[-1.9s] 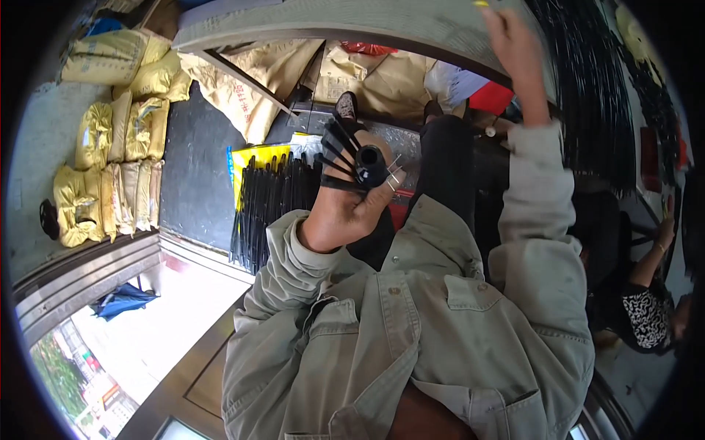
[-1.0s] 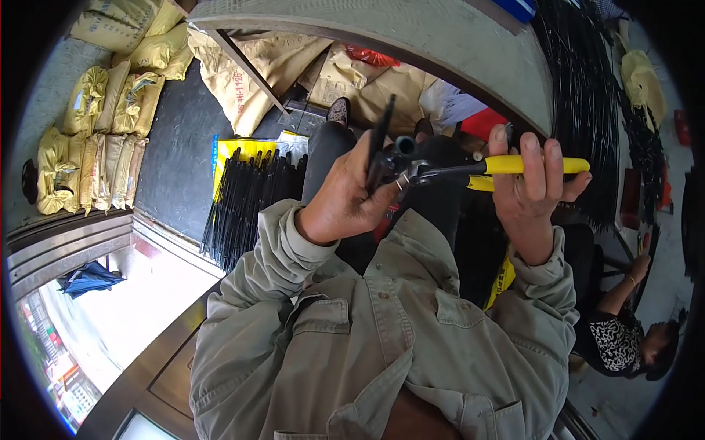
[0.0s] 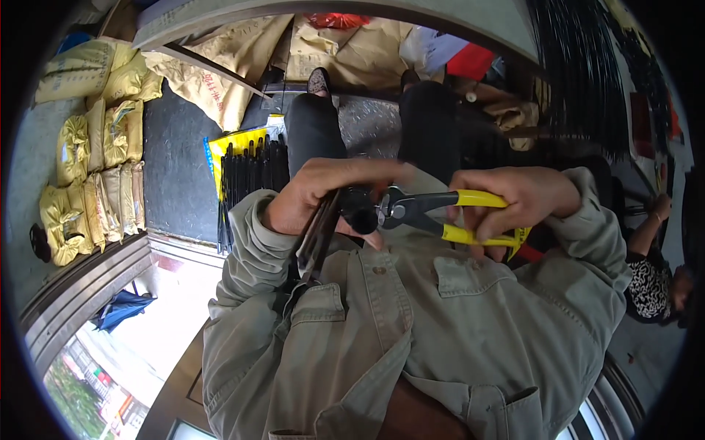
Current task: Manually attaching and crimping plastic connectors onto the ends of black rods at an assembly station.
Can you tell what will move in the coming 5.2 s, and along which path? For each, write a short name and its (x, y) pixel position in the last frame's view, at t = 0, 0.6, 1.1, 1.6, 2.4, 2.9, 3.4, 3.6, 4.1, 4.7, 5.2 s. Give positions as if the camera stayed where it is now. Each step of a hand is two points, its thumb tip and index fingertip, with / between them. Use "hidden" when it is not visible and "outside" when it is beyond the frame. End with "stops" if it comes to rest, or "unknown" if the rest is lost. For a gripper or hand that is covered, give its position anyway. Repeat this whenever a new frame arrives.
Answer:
black rod bundle with plastic hub: (344, 212) (327, 215) (326, 204) (328, 183) (265, 182) (225, 185) (246, 200) (251, 207) (256, 196) (244, 190) (246, 186)
yellow-handled pliers: (441, 214) (426, 217) (419, 184) (413, 161) (370, 133) (410, 207) (376, 147) (363, 151) (343, 101) (344, 126) (353, 123)
left hand: (375, 224)/(389, 171) (370, 243)/(391, 185) (382, 236)/(379, 163) (386, 204)/(368, 140) (321, 161)/(261, 97) (298, 201)/(279, 119) (306, 164)/(264, 105) (306, 167)/(255, 105) (314, 158)/(250, 103) (318, 151)/(244, 104) (305, 152)/(249, 102)
right hand: (488, 245)/(455, 216) (477, 260)/(446, 209) (465, 216)/(445, 180) (451, 174)/(435, 143) (384, 115)/(374, 92) (432, 209)/(429, 179) (393, 143)/(392, 122) (388, 141)/(385, 123) (315, 170)/(320, 147) (305, 184)/(305, 166) (359, 111)/(342, 85)

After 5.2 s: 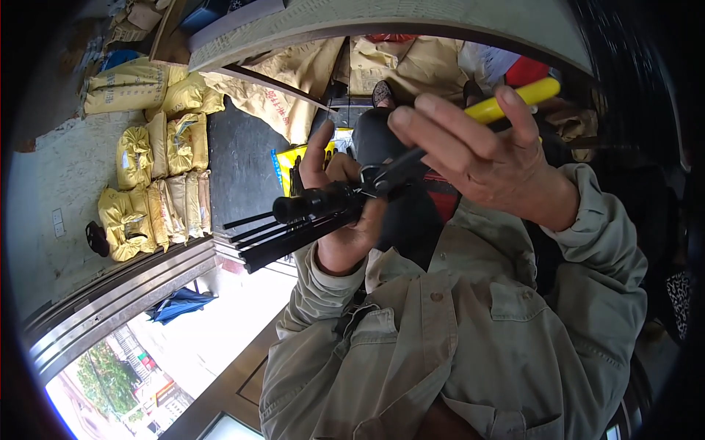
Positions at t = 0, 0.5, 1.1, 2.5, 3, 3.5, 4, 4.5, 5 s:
black rod bundle with plastic hub: (322, 210) (318, 211) (355, 232) (344, 200) (324, 194) (339, 203) (333, 195) (343, 185) (352, 148)
yellow-handled pliers: (424, 152) (423, 162) (460, 227) (455, 162) (433, 170) (439, 179) (447, 171) (451, 183) (430, 212)
left hand: (379, 178)/(320, 129) (384, 180)/(307, 128) (410, 261)/(412, 184) (403, 208)/(396, 151) (366, 222)/(381, 152) (371, 225)/(385, 158) (339, 213)/(395, 154) (336, 209)/(397, 150) (325, 171)/(402, 149)
right hand: (429, 139)/(412, 115) (426, 162)/(409, 141) (495, 273)/(459, 211) (492, 159)/(483, 133) (466, 163)/(449, 134) (476, 173)/(464, 153) (483, 155)/(465, 131) (487, 195)/(475, 173) (461, 235)/(455, 246)

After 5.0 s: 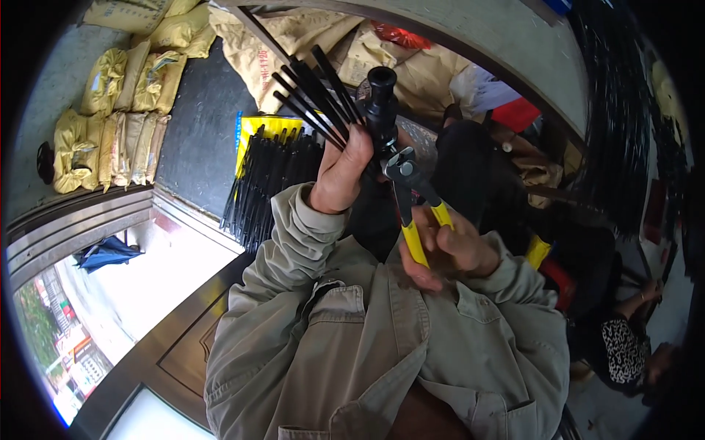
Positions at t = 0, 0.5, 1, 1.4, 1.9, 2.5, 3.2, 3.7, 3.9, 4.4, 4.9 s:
black rod bundle with plastic hub: (363, 123) (350, 131) (349, 126) (351, 107) (324, 96) (327, 106) (397, 137) (393, 150) (399, 142) (398, 147) (391, 129)
yellow-handled pliers: (419, 207) (434, 167) (418, 172) outside outside outside (505, 102) (434, 135) (466, 111) (476, 115) (481, 106)
left hand: (340, 134)/(403, 141) (336, 136)/(391, 126) (342, 125)/(388, 121) (340, 105)/(380, 100) (328, 94)/(364, 91) (327, 101)/(362, 97) (413, 135)/(438, 132) (405, 155)/(414, 131) (407, 152)/(430, 138) (398, 151)/(413, 126) (407, 140)/(425, 113)
right hand: (449, 234)/(433, 245) (457, 198)/(459, 180) (426, 193)/(435, 170) outside outside outside (458, 146)/(455, 137) (463, 155)/(476, 140) (458, 157)/(471, 144) (448, 162)/(459, 155) (437, 152)/(445, 138)

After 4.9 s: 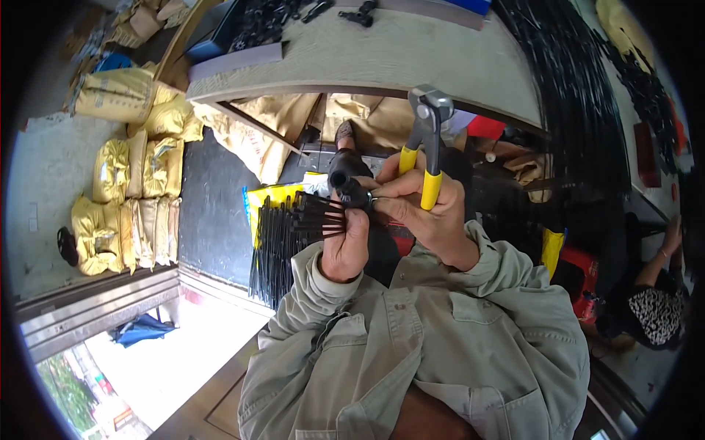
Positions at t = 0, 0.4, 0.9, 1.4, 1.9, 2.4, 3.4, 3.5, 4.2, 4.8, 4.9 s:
black rod bundle with plastic hub: (345, 200) (336, 198) (340, 202) (335, 210) (351, 221) (334, 199) (357, 199) (358, 199) (329, 180) (284, 206) (276, 205)
yellow-handled pliers: (425, 148) (421, 199) (419, 186) (403, 201) (436, 212) (405, 195) (425, 60) (425, 60) (441, 56) (456, 39) (472, 31)
left hand: (358, 206)/(370, 177) (351, 208)/(363, 180) (347, 206)/(367, 179) (344, 215)/(364, 185) (357, 240)/(379, 203) (339, 199)/(362, 178) (351, 193)/(368, 171) (351, 193)/(368, 170) (317, 178)/(356, 156) (257, 214)/(320, 180) (251, 216)/(313, 180)
right hand: (384, 208)/(386, 196) (448, 196)/(445, 185) (454, 177)/(448, 155) (447, 205)/(436, 190) (479, 227)/(473, 222) (442, 203)/(438, 185) (473, 33)/(466, 24) (472, 34)/(466, 25) (453, 72)/(470, 56) (457, 54)/(470, 50) (469, 53)/(480, 51)

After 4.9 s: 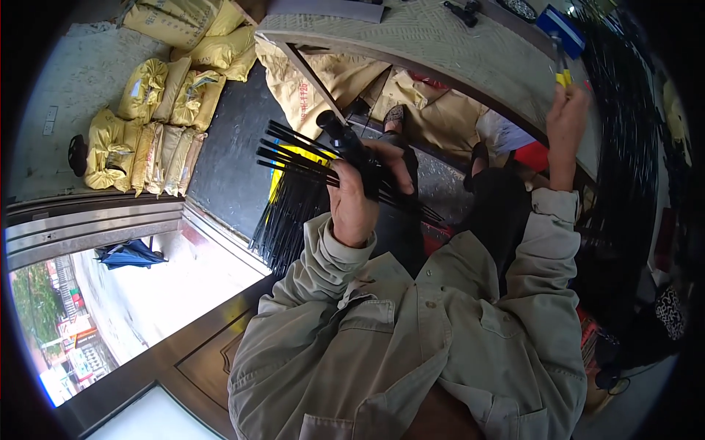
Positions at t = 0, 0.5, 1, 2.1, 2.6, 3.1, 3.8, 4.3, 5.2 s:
black rod bundle with plastic hub: (352, 163) (329, 172) (395, 142) (480, 184) (461, 193) (442, 167) (525, 150) (558, 179) (526, 162)
yellow-handled pliers: (562, 68) (531, 68) (548, 78) stops
short black plastic connector: hidden hidden hidden hidden hidden hidden (542, 126) (578, 164) (545, 136)
left hand: (325, 166)/(395, 150) (270, 170)/(336, 140) (242, 133)/(262, 115) (486, 185)/(486, 161) (458, 195)/(466, 179) (442, 170)/(448, 161) (536, 163)/(533, 135) (567, 190)/(567, 167) (531, 164)/(526, 130)
right hand: (556, 88)/(565, 90) (522, 83)/(536, 72) (462, 246)/(462, 222) (469, 178)/(470, 157) (480, 168)/(477, 162) (376, 2)/outside (557, 144)/(555, 122) (589, 174)/(587, 164) (549, 157)/(561, 139)

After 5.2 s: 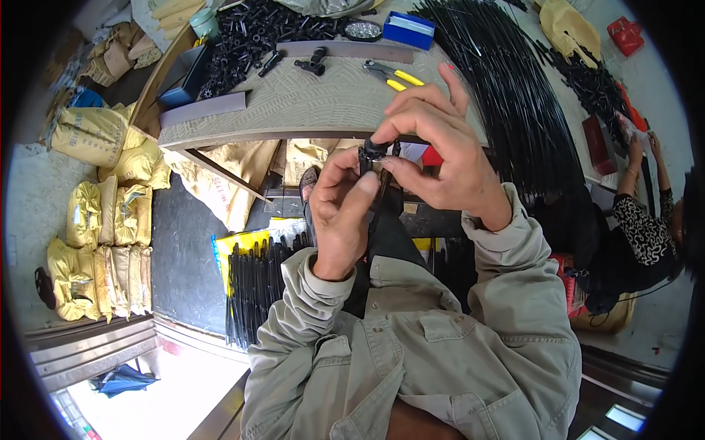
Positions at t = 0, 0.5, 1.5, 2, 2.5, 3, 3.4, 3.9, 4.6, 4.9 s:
black rod bundle with plastic hub: (374, 178) (375, 183) (331, 249) (338, 233) (328, 236) (313, 233) (323, 248) (331, 251) (313, 232) (307, 231)
yellow-handled pliers: (393, 77) (393, 77) (393, 77) (393, 77) (393, 77) (393, 77) (393, 77) (393, 77) (395, 82) (406, 70)
short black plastic connector: (376, 148) (373, 154) (328, 237) (320, 227) (316, 230) (295, 232) (300, 247) (313, 252) (304, 225) (299, 224)
left hand: (379, 178)/(364, 151) (374, 175)/(357, 145) (319, 252)/(330, 230) (318, 238)/(317, 222) (312, 243)/(312, 223) (306, 240)/(290, 212) (319, 255)/(301, 229) (344, 259)/(328, 230) (297, 243)/(326, 222) (293, 229)/(319, 219)
right hand: (391, 163)/(388, 144) (387, 164)/(388, 139) (349, 262)/(347, 232) (330, 243)/(341, 218) (328, 240)/(332, 218) (330, 243)/(325, 225) (330, 247)/(325, 233) (339, 252)/(328, 241) (405, 99)/(414, 91) (417, 87)/(428, 84)

